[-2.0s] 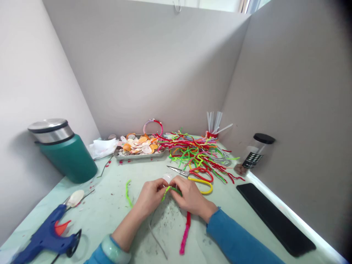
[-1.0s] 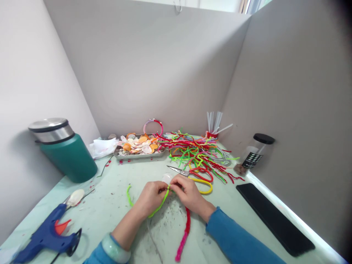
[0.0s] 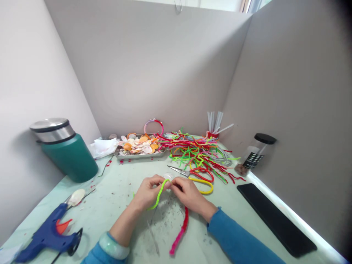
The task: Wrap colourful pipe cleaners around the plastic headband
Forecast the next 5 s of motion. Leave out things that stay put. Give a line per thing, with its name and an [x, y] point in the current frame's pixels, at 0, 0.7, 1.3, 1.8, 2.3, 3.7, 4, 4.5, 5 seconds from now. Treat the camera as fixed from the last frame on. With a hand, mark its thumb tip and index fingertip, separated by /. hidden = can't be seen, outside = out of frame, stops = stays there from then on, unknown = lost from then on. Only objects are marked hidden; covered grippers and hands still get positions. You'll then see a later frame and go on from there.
partly wrapped plastic headband: [171, 187] [171, 184] [171, 189] [173, 190] [174, 190] [175, 191] [176, 191] [176, 192] [171, 186]
lime green pipe cleaner: [154, 206] [143, 192] [139, 191] [136, 180] [139, 184] [145, 165] [156, 152] [155, 156] [146, 165]
left hand: [170, 182]/[170, 187] [165, 178]/[165, 173] [169, 190]/[174, 188] [171, 192]/[172, 191] [169, 192]/[172, 191] [169, 190]/[170, 192] [170, 191]/[171, 190] [172, 192]/[177, 191] [165, 186]/[168, 184]

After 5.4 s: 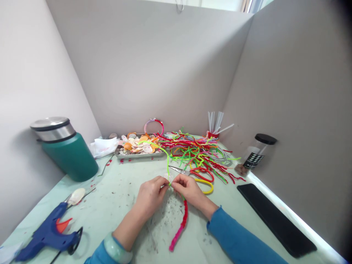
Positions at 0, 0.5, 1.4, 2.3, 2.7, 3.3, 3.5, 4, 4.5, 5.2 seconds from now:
lime green pipe cleaner: [162, 150] [169, 149] [149, 169] [143, 181] stops
left hand: [166, 187]/[169, 186] [168, 184]/[172, 185] [168, 183]/[171, 184] [172, 182]/[170, 181] [172, 183]/[169, 181] [170, 186]/[169, 183] [170, 186]/[168, 183] [170, 187]/[169, 184] [171, 186]/[169, 183] [171, 184]/[168, 183]
right hand: [172, 184]/[174, 187] [175, 177]/[173, 182] [175, 179]/[171, 182] [174, 185]/[171, 183] [175, 188]/[170, 186] stops

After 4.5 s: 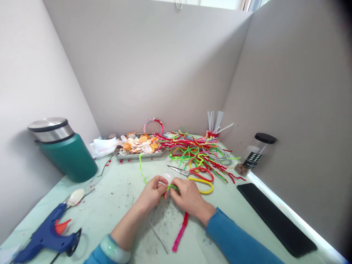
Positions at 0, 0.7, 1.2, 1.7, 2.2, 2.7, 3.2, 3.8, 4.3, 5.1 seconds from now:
lime green pipe cleaner: [145, 182] [144, 181] [144, 181] [146, 181] [145, 181] [143, 183] [143, 184] [145, 183] [143, 182] [160, 199]

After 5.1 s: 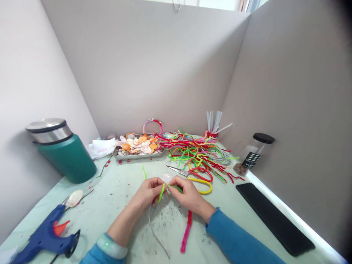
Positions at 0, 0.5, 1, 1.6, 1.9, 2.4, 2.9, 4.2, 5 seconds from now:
partly wrapped plastic headband: [171, 186] [171, 183] [170, 186] [172, 184] [171, 187] [177, 176] [167, 180] [169, 186] [169, 182]
lime green pipe cleaner: [159, 199] [159, 188] [151, 183] [158, 191] [158, 182] [151, 172] [148, 168] [175, 163] [174, 160]
left hand: [169, 185]/[166, 190] [168, 187]/[165, 185] [166, 181]/[166, 182] [161, 178]/[163, 175] [155, 178]/[160, 174] [169, 188]/[173, 186] [167, 177]/[168, 178] [170, 185]/[170, 193] [169, 183]/[169, 191]
right hand: [171, 188]/[170, 191] [174, 183]/[174, 187] [172, 186]/[172, 191] [175, 185]/[174, 188] [173, 187]/[173, 191] [177, 176]/[177, 180] [169, 188]/[165, 173] [174, 181]/[176, 185] [173, 178]/[176, 185]

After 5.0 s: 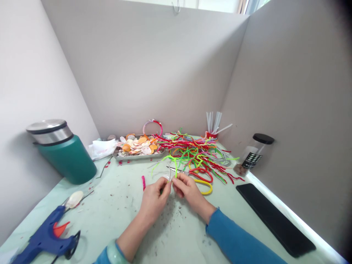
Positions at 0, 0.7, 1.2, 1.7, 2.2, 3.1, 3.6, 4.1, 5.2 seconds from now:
partly wrapped plastic headband: [169, 183] [180, 197] [174, 190] [175, 194] [174, 196] [167, 188] [165, 182] [164, 182] [168, 193]
lime green pipe cleaner: [175, 161] [176, 166] [173, 157] [175, 162] [171, 169] [176, 179] [178, 180] [179, 180] [175, 176]
left hand: [170, 184]/[169, 191] [179, 200]/[177, 204] [172, 189]/[170, 194] [172, 192]/[169, 198] [175, 193]/[170, 200] [168, 188]/[170, 188] [166, 183]/[169, 184] [168, 181]/[167, 185] [173, 191]/[173, 192]
right hand: [173, 179]/[176, 185] [180, 173]/[180, 178] [180, 173]/[180, 175] [182, 176]/[177, 172] [181, 177]/[174, 172] [178, 179]/[172, 174] [179, 176]/[176, 172] [177, 177]/[175, 174] [174, 181]/[173, 172]

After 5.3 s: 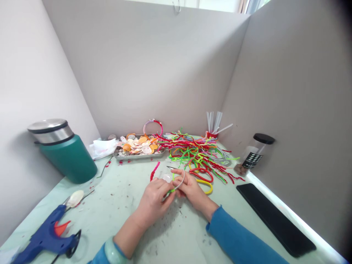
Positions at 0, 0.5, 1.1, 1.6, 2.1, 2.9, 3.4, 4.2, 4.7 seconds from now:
partly wrapped plastic headband: [169, 193] [173, 188] [174, 191] [171, 191] [171, 189] [167, 187] [164, 181] [167, 183] [166, 184]
lime green pipe cleaner: [175, 176] [180, 167] [177, 170] [179, 162] [180, 161] [182, 168] [180, 167] [192, 186] [192, 189]
left hand: [174, 191]/[174, 193] [170, 190]/[168, 196] [174, 196]/[171, 200] [172, 191]/[169, 194] [173, 190]/[173, 195] [171, 190]/[170, 192] [168, 183]/[166, 189] [168, 184]/[169, 186] [167, 188]/[168, 187]
right hand: [174, 181]/[171, 173] [183, 173]/[180, 170] [176, 179]/[177, 184] [182, 174]/[182, 177] [180, 175]/[179, 178] [181, 177]/[180, 182] [182, 175]/[183, 181] [171, 185]/[173, 187] [171, 188]/[172, 187]

